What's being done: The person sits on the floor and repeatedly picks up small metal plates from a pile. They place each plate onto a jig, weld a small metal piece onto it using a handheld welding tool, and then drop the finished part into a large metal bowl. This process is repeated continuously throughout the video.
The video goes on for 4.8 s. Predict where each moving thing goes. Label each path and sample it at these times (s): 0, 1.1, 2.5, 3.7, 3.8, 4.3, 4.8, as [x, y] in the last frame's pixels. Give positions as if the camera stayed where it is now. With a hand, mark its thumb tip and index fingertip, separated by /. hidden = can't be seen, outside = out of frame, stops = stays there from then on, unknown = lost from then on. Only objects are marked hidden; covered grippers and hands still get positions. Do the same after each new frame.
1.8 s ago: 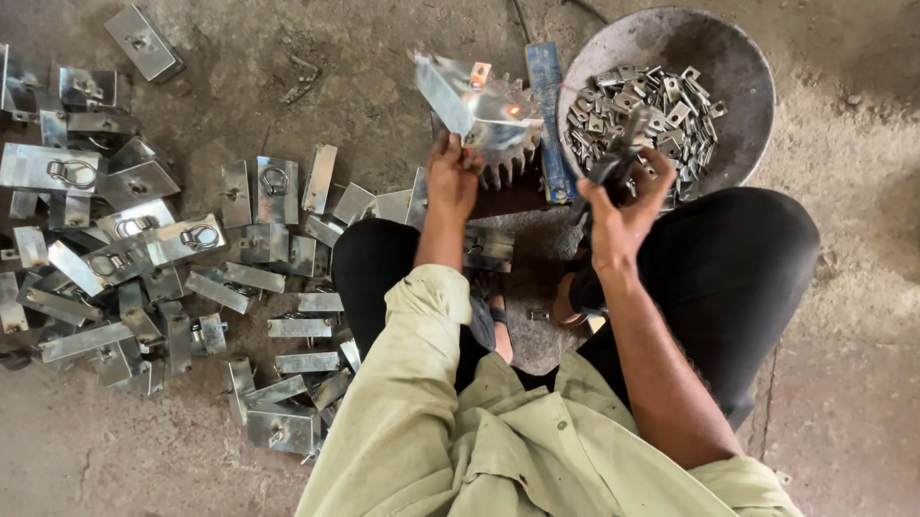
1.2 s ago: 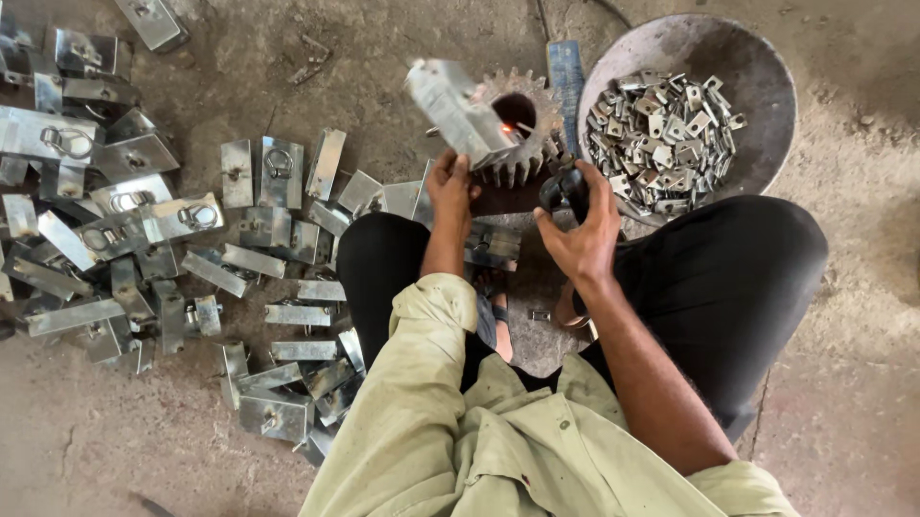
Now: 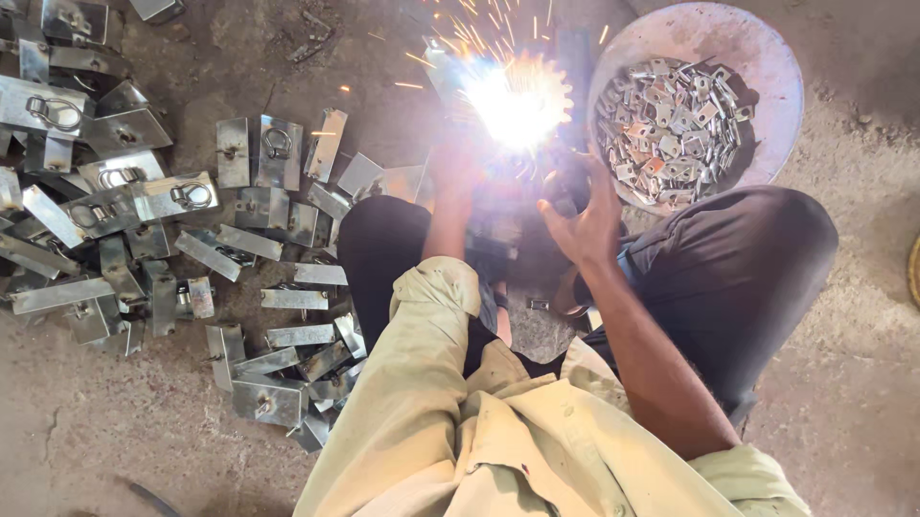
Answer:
black welding electrode holder: [563, 182] [578, 182] [598, 186] [571, 197] [568, 193] [624, 169] [701, 152]
folded metal latch plate: hidden hidden hidden [303, 373] [308, 354] [262, 147] [496, 74]
left hand: [467, 139]/[466, 135] [463, 140]/[464, 138] [256, 142]/[225, 121] [356, 327]/[330, 316] [356, 324]/[340, 319] [315, 168]/[311, 157] [430, 59]/[443, 69]
right hand: [543, 203]/[576, 156] [550, 197]/[585, 153] [571, 200]/[621, 161] [542, 209]/[585, 166] [539, 207]/[588, 162] [595, 183]/[663, 155] [664, 167]/[744, 147]

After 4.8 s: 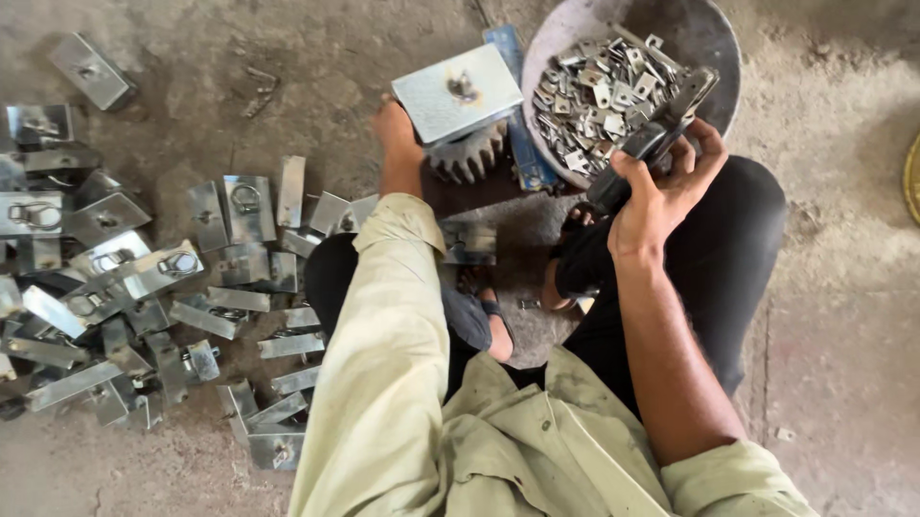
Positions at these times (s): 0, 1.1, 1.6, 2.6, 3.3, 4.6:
black welding electrode holder: [651, 141] [693, 116] [570, 181] [500, 189] stops
folded metal latch plate: [457, 93] [476, 104] stops
small metal tab with hole: hidden [574, 146] [446, 151] [446, 149] [448, 152] hidden
left hand: [390, 93]/[405, 100] [581, 156]/[572, 150] [439, 165]/[442, 165] [440, 158]/[440, 159] [441, 161]/[442, 161] [451, 169]/[446, 168]
right hand: [618, 162]/[693, 128] [655, 144]/[724, 114] [543, 203]/[599, 158] [473, 217]/[506, 172] [474, 214]/[510, 171] [474, 211]/[502, 169]

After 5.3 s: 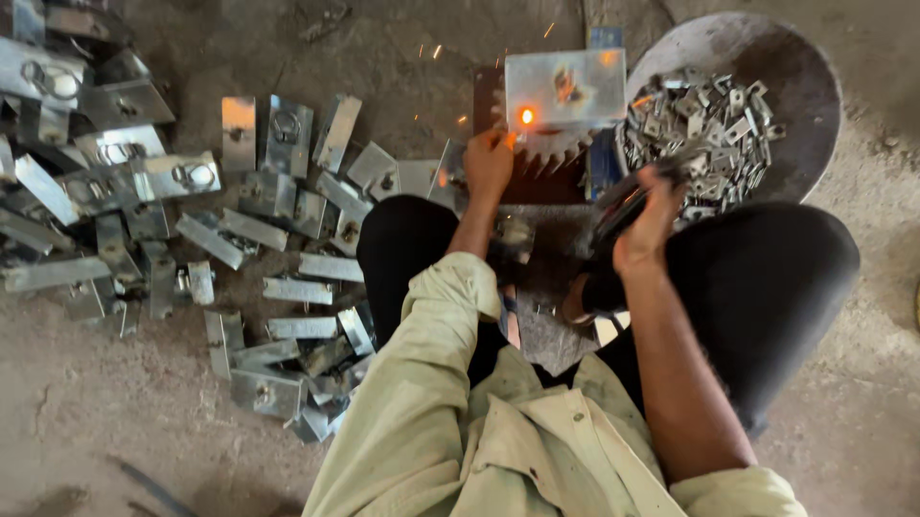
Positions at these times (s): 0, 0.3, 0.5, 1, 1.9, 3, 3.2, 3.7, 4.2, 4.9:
black welding electrode holder: [640, 190] [648, 180] [629, 183] [647, 167] [588, 178] [590, 174] [590, 173] [616, 161] [699, 153] [908, 167]
folded metal latch plate: [565, 89] [563, 83] [562, 86] [550, 115] [504, 94] [502, 86] [500, 88] [501, 84] [536, 90] [554, 91]
small metal tab with hole: [519, 136] [513, 129] [509, 129] [586, 160] [559, 117] hidden hidden hidden hidden [603, 39]
left hand: [511, 133]/[508, 136] [500, 82]/[477, 70] [508, 46]/[498, 62] [510, 143]/[513, 145] [488, 136]/[485, 126] [493, 136]/[492, 129] [494, 134]/[492, 127] [495, 131]/[494, 128] [561, 130]/[563, 131] [662, 161]/[661, 145]
right hand: [649, 171]/[667, 162] [604, 185]/[684, 169] [590, 187]/[659, 160] [607, 173]/[656, 155] [557, 204]/[611, 148] [559, 199]/[611, 147] [561, 198]/[611, 146] [577, 182]/[628, 140] [657, 166]/[733, 138] [884, 172]/outside

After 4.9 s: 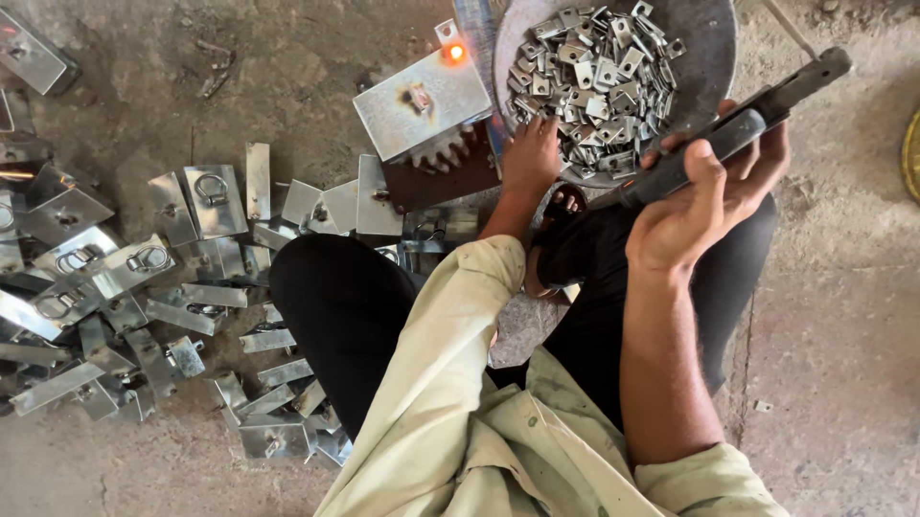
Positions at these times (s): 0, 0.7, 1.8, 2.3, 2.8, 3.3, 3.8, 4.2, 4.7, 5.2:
black welding electrode holder: [733, 132] [712, 128] [472, 197] [444, 202] [434, 200] [436, 203] [439, 197] [432, 201] [431, 203] [438, 194]
small metal tab with hole: hidden [544, 134] [372, 150] [377, 162] [386, 169] [392, 167] hidden hidden hidden [391, 164]
left hand: [557, 141]/[552, 124] [545, 133]/[536, 128] [376, 161]/[370, 159] [386, 173]/[391, 178] [379, 179]/[384, 175] [384, 176]/[388, 172] [405, 174]/[396, 168] [389, 172]/[390, 168] stops
right hand: [703, 148]/[772, 107] [684, 143]/[750, 97] [445, 229]/[492, 171] [420, 236]/[457, 181] [412, 235]/[444, 186] [414, 236]/[443, 188] [422, 227]/[443, 180] [417, 235]/[433, 187] [415, 236]/[430, 189] [417, 229]/[441, 178]

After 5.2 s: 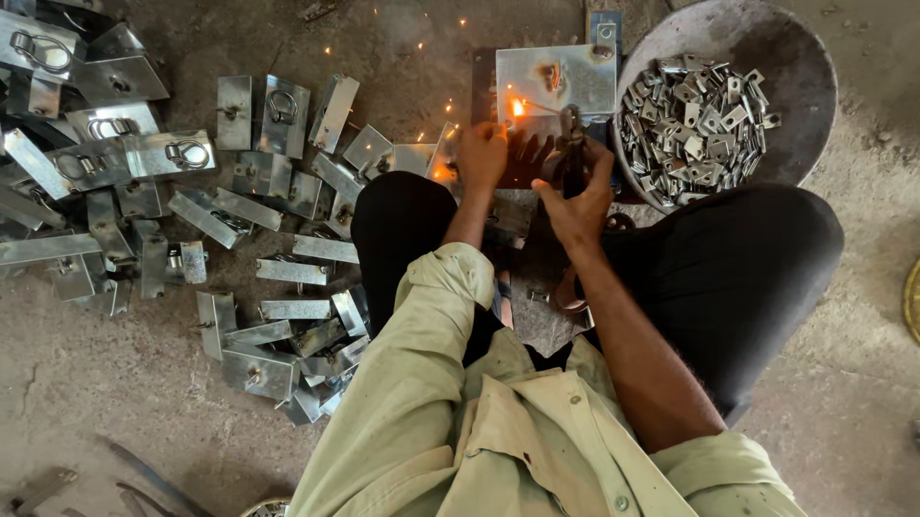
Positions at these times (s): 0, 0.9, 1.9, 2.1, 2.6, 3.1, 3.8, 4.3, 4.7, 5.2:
black welding electrode holder: [572, 154] [564, 157] [562, 161] [562, 162] [564, 161] [574, 155] [620, 158] [684, 151] [616, 160] [590, 169]
folded metal latch plate: [556, 80] [556, 80] [556, 80] [556, 80] [556, 80] [556, 80] [560, 80] [551, 111] [527, 89] [526, 80]
small metal tab with hole: [607, 32] [607, 32] [607, 32] [607, 32] [607, 32] [607, 32] [613, 31] [506, 65] [492, 31] [485, 34]
small metal tab with hole: [507, 124] hidden [510, 127] [511, 126] [511, 127] [510, 128] [502, 124] [585, 153] [559, 134] [570, 119]
left hand: [500, 127]/[498, 127] [501, 132]/[501, 131] [502, 127]/[501, 133] [500, 130]/[500, 132] [500, 144]/[497, 144] [501, 131]/[502, 130] [495, 41]/[477, 19] [500, 133]/[519, 131] [484, 118]/[491, 108] [503, 118]/[503, 107]
right hand: [536, 181]/[582, 139] [532, 183]/[572, 141] [530, 187]/[573, 145] [531, 188]/[572, 145] [532, 185]/[572, 142] [537, 180]/[589, 140] [584, 170]/[650, 143] [651, 151]/[724, 141] [574, 178]/[638, 142] [561, 195]/[611, 150]

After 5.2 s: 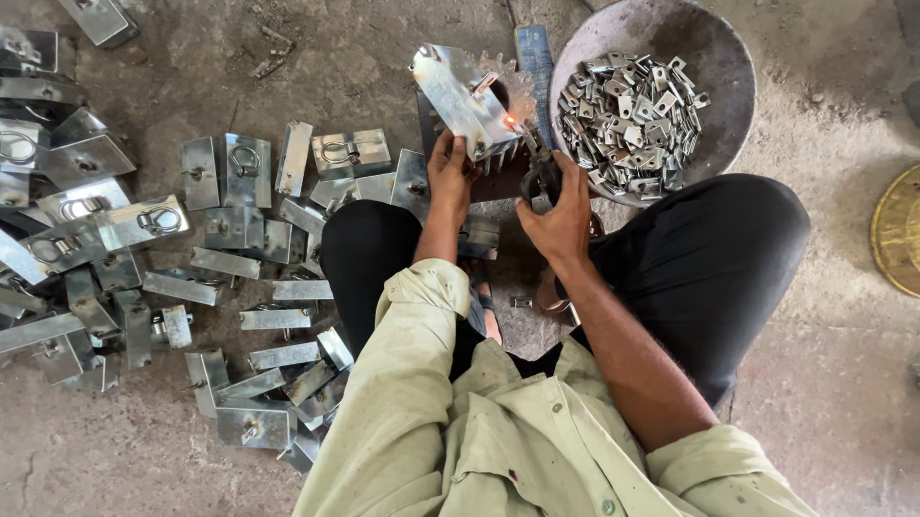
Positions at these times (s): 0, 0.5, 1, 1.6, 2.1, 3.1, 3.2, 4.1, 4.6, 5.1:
black welding electrode holder: [542, 172] [543, 177] [544, 173] [550, 170] [589, 157] [576, 159] [563, 163] [569, 167] [557, 176] [554, 173]
left hand: [459, 139]/[458, 130] [460, 147]/[458, 133] [457, 144]/[458, 133] [459, 142]/[461, 137] [461, 143]/[467, 138] [315, 71]/[303, 50] unknown
right hand: [521, 201]/[558, 152] [522, 194]/[557, 150] [523, 194]/[558, 151] [525, 193]/[558, 153] [563, 163]/[619, 137] [545, 173]/[600, 138] [537, 177]/[592, 141] [547, 185]/[589, 147] [533, 191]/[578, 153] [532, 184]/[579, 145]

